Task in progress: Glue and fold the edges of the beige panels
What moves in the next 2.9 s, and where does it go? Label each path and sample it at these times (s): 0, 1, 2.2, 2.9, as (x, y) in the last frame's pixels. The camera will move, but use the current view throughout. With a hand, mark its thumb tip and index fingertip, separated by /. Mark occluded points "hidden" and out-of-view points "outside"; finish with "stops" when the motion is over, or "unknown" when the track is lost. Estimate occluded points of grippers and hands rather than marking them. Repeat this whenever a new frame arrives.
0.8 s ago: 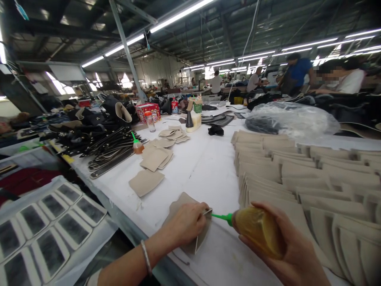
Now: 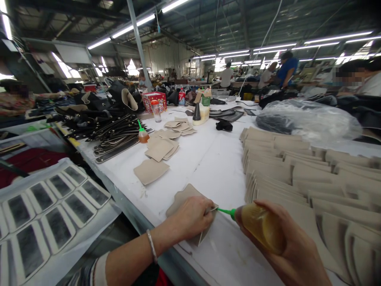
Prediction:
glue squeeze bottle with green nozzle: (259, 226) (263, 231) (260, 248) (266, 235)
right hand: (253, 229)/(256, 207) (254, 228)/(259, 207) (251, 250)/(257, 225) (257, 236)/(264, 216)

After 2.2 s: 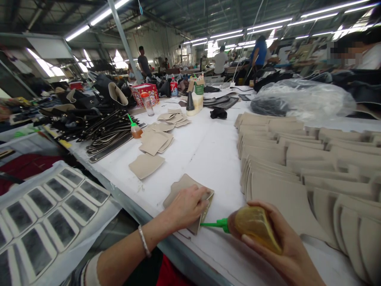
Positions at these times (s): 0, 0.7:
glue squeeze bottle with green nozzle: (253, 226) (259, 213)
right hand: (244, 229)/(250, 206) (250, 215)/(258, 196)

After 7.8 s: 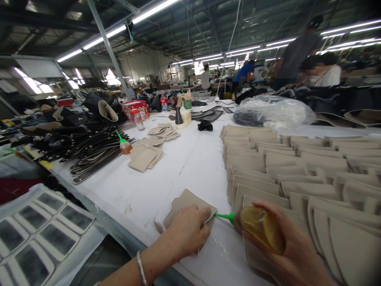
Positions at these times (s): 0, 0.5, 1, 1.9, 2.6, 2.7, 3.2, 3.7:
glue squeeze bottle with green nozzle: (259, 227) (259, 232) (255, 252) (259, 240) (255, 238) (258, 230) (261, 225) (261, 229)
left hand: (202, 225)/(208, 222) (202, 224)/(213, 217) (204, 224)/(211, 211) (205, 225)/(210, 213) stops
right hand: (250, 229)/(253, 207) (251, 233)/(255, 211) (247, 250)/(249, 222) (249, 250)/(252, 221) (245, 247)/(246, 216) (248, 235)/(251, 209) (251, 229)/(255, 207) (251, 235)/(255, 211)

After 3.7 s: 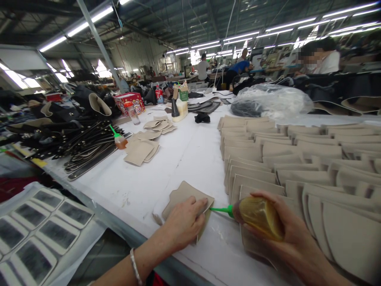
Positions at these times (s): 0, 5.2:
beige panel: (188, 208) (268, 224)
left hand: (201, 213)/(210, 204) (204, 232)/(213, 222)

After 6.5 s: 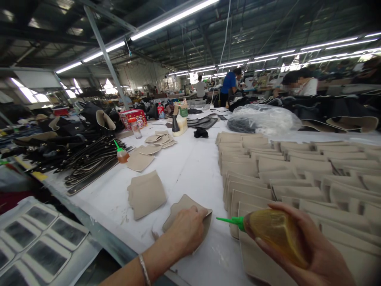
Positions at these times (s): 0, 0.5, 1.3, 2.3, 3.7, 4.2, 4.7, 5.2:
glue squeeze bottle with green nozzle: (274, 234) (246, 219) (244, 216) (249, 220) (251, 244) (248, 242) (249, 248) (250, 238)
left hand: (198, 222)/(207, 218) (202, 218)/(207, 215) (202, 220)/(210, 216) (202, 220)/(210, 215) (202, 221)/(208, 210) stops
right hand: (262, 235)/(271, 209) (236, 223)/(240, 200) (237, 219)/(240, 200) (240, 224)/(244, 204) (242, 252)/(244, 224) (240, 247)/(243, 221) (241, 253)/(242, 223) (243, 246)/(243, 219)

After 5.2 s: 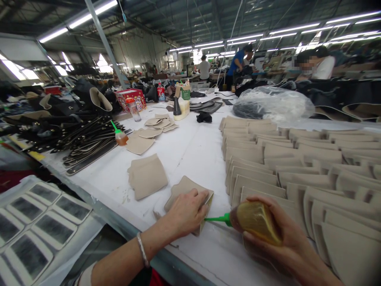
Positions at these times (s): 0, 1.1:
glue squeeze bottle with green nozzle: (255, 222) (254, 200)
right hand: (247, 229)/(249, 203) (247, 204)/(250, 185)

